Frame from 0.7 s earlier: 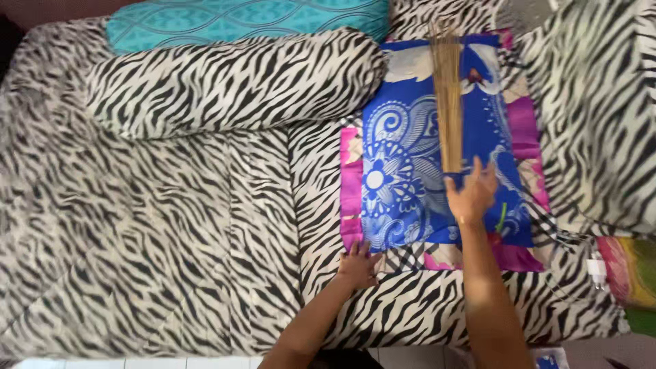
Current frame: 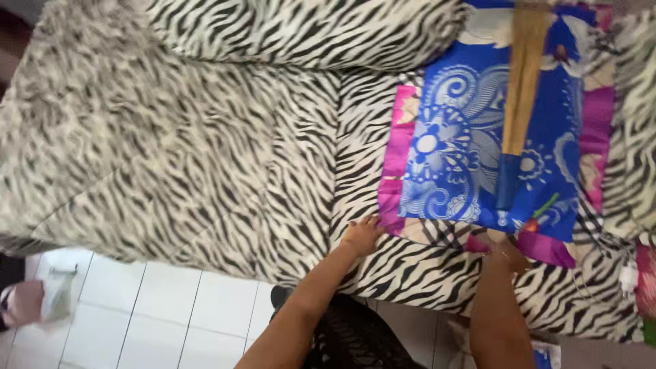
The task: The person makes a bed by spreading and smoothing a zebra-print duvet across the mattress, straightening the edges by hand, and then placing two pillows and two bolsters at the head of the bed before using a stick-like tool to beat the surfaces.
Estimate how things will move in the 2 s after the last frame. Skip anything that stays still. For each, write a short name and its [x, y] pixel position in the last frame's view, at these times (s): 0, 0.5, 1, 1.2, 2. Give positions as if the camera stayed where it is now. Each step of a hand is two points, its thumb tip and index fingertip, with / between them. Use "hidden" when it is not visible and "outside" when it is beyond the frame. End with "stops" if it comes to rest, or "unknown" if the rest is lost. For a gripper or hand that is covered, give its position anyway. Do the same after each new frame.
left hand: [374, 248]/[385, 230] [264, 254]/[243, 243] [97, 330]/[118, 316] [62, 358]/[88, 341] outside/[15, 318]
right hand: [511, 224]/[539, 232] [321, 246]/[333, 222] [185, 281]/[186, 276] [128, 287]/[132, 282] [27, 282]/[26, 274]

